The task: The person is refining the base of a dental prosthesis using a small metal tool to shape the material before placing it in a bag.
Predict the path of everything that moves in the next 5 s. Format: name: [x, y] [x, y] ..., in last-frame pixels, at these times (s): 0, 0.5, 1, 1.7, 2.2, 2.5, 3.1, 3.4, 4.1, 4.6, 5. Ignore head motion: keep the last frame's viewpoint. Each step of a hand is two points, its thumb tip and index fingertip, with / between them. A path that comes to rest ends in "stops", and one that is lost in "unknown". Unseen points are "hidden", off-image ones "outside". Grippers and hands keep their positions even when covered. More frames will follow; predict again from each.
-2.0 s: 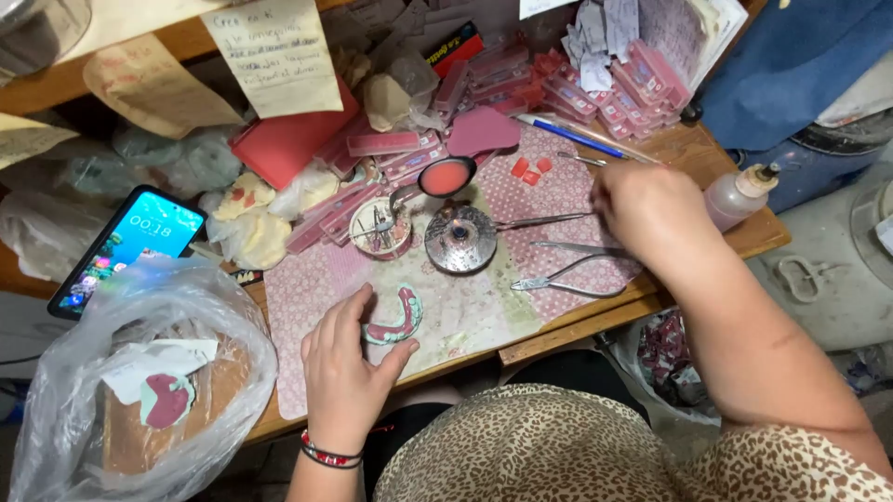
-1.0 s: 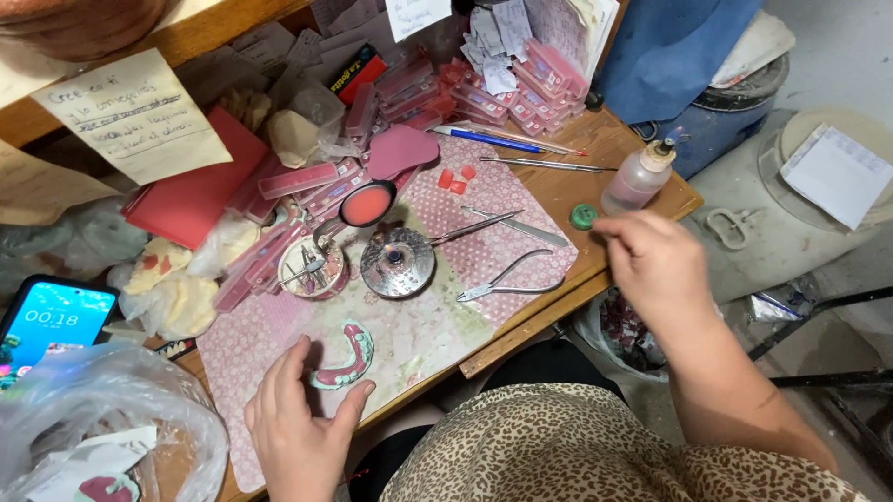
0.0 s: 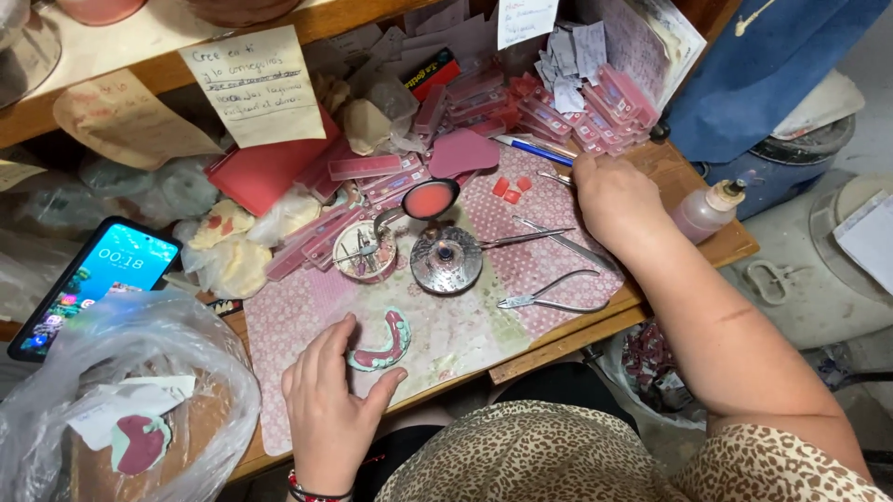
slim metal carving tool: [598, 210] [582, 235] [563, 265] [580, 334] [555, 208] [546, 200] [536, 233] [529, 256] stops
metal pliers: [551, 294] [551, 294] [551, 294] [533, 286] [536, 178] [530, 167] [533, 195] stops
left hand: [400, 373]/[350, 322] [403, 371]/[352, 322] [403, 382]/[352, 317] [398, 380]/[354, 331] [396, 382]/[357, 337] [394, 381]/[358, 337] [397, 379]/[359, 332] [406, 386]/[354, 317] [404, 359]/[386, 311] stops
right hand: [596, 192]/[591, 171] [605, 183]/[600, 178] [556, 251]/[556, 218] [555, 298]/[557, 300] [567, 191]/[555, 181] [563, 173]/[551, 160] [553, 177]/[530, 171] [495, 253]/[488, 242] [511, 253]/[499, 245] stops

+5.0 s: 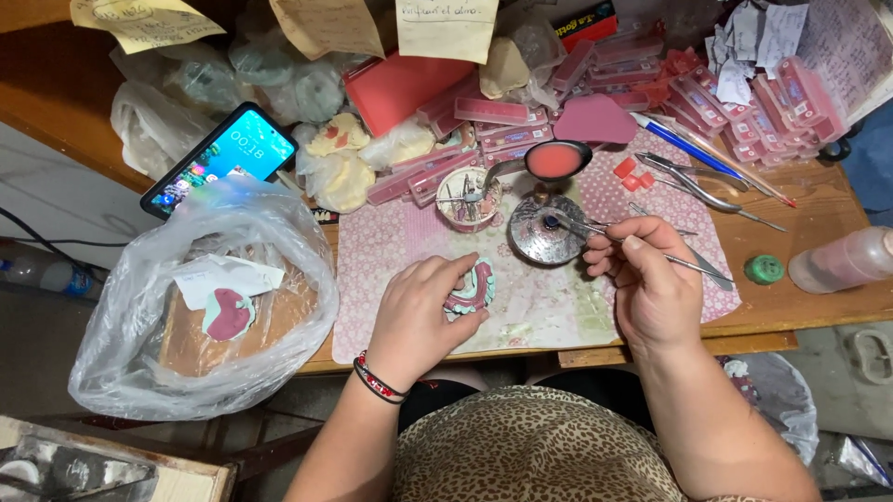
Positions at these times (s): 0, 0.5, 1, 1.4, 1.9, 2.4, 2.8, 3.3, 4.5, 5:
slim metal carving tool: [642, 248] [643, 247] [643, 248] [643, 248] [641, 247] [566, 304] [561, 305] [625, 279] [550, 361] [549, 361]
right hand: [628, 242]/[614, 231] [630, 242]/[616, 231] [631, 243]/[617, 232] [630, 243]/[617, 232] [631, 243]/[616, 233] [546, 300]/[525, 291] [542, 300]/[524, 297] [597, 269]/[573, 257] [527, 352]/[508, 341] [529, 347]/[508, 342]

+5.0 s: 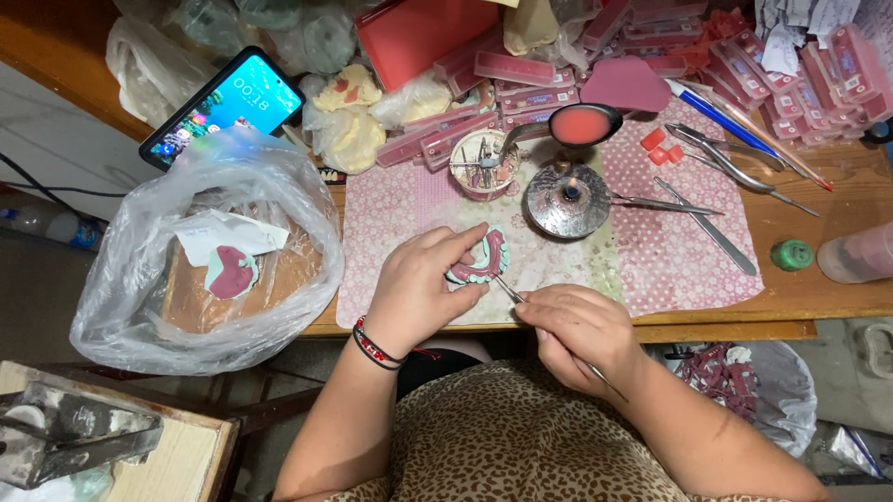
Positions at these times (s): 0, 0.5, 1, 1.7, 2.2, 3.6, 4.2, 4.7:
green dental cast with pink base: [481, 259] [481, 266] [480, 276] [476, 259] [476, 259] [469, 260] [467, 261] [455, 254]
slim metal carving tool: [561, 337] [645, 248] [645, 253] [572, 332] [548, 341] [732, 157] [748, 167] [748, 167]
round metal alcohol burner: [567, 201] [567, 201] [567, 201] [567, 201] [567, 201] [567, 201] [567, 177] [564, 167]
left hand: [479, 290]/[485, 232] [473, 306]/[470, 225] [451, 318]/[469, 217] [477, 304]/[453, 215] [477, 305]/[454, 217] [469, 306]/[445, 223] [469, 308]/[445, 223] [461, 298]/[422, 215]
right hand: [540, 323]/[519, 316] [632, 242]/[611, 226] [631, 243]/[613, 223] [547, 323]/[529, 306] [525, 330]/[501, 317] [760, 182]/[736, 153] [577, 212]/[614, 229] [597, 264]/[603, 247]

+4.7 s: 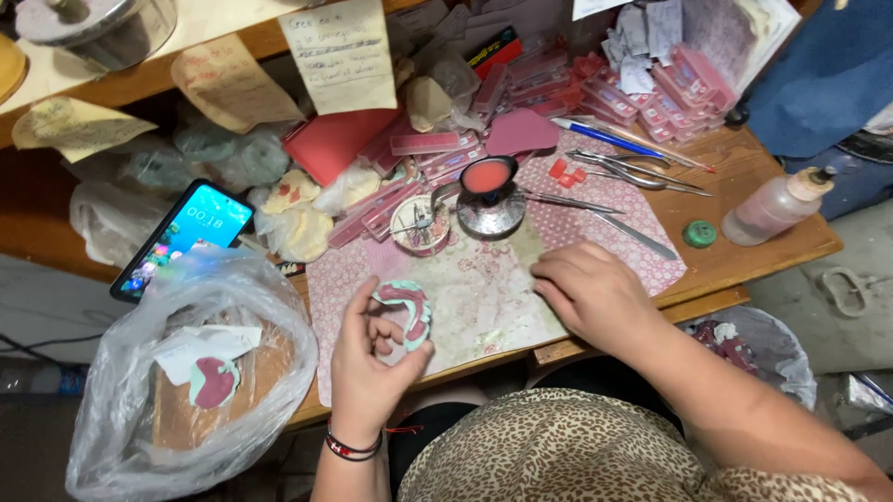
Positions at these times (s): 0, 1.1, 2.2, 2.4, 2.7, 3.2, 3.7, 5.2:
green dental cast with pink base: [409, 310] [218, 498] [355, 340] [359, 333] [390, 298] [409, 265] [405, 263] [436, 238]
metal wax spatula: [569, 202] [569, 202] [569, 202] [569, 202] [569, 202] [555, 197] [557, 237] [562, 198]
left hand: [425, 348]/[372, 283] outside/[140, 488] [380, 373]/[314, 322] [388, 365]/[320, 313] [415, 336]/[354, 269] [433, 299]/[383, 224] [435, 292]/[391, 210] [448, 265]/[431, 193]
right hand: [532, 286]/[534, 270] outside [751, 321]/[779, 329] [761, 302]/[781, 303] [592, 248]/[616, 250] [597, 209]/[583, 207] [543, 244]/[537, 222] [564, 193]/[550, 189]

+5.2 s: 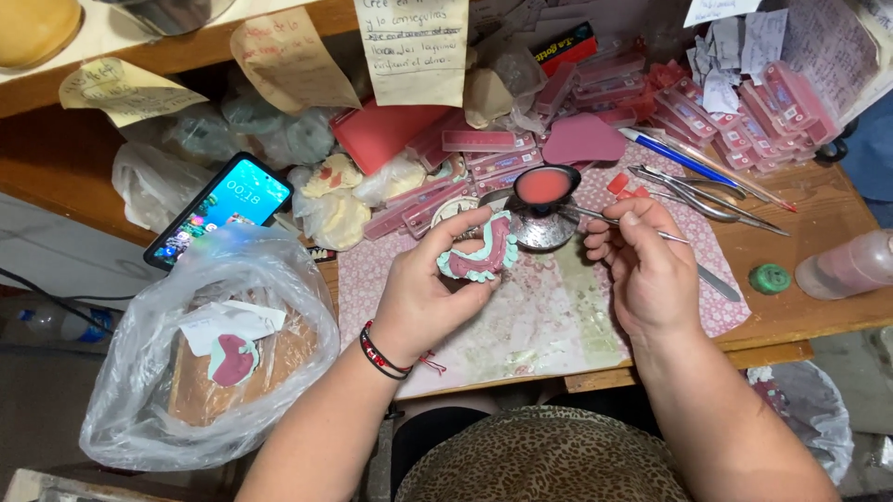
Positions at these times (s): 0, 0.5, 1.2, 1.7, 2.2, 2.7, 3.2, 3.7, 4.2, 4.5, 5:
green dental cast with pink base: [484, 252] [491, 254] [491, 254] [482, 257] [477, 259] [472, 293] [487, 269] [497, 264] stops
left hand: [493, 283]/[486, 204] [488, 289]/[491, 222] [494, 289]/[492, 221] [503, 300]/[495, 227] [495, 299]/[494, 236] [468, 337]/[493, 266] [494, 303]/[497, 233] [479, 291]/[497, 236] stops

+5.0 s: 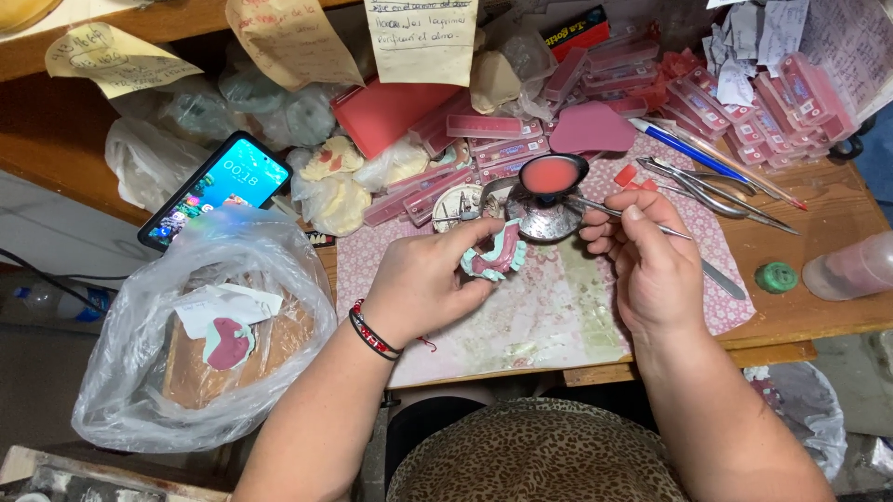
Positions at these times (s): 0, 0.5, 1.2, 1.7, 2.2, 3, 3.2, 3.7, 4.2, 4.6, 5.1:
metal wax spatula: [629, 218] [628, 220] [630, 202] [625, 205] [623, 205] [624, 207] [623, 206] [615, 243] [601, 259] [601, 257] [608, 255]
right hand: [630, 212]/[613, 202] [630, 213]/[613, 205] [646, 207]/[628, 194] [641, 204]/[624, 194] [639, 205]/[623, 196] [639, 208]/[623, 196] [639, 208]/[622, 198] [629, 243]/[609, 233] [605, 266]/[590, 254] [607, 269]/[593, 255] [611, 267]/[599, 253]

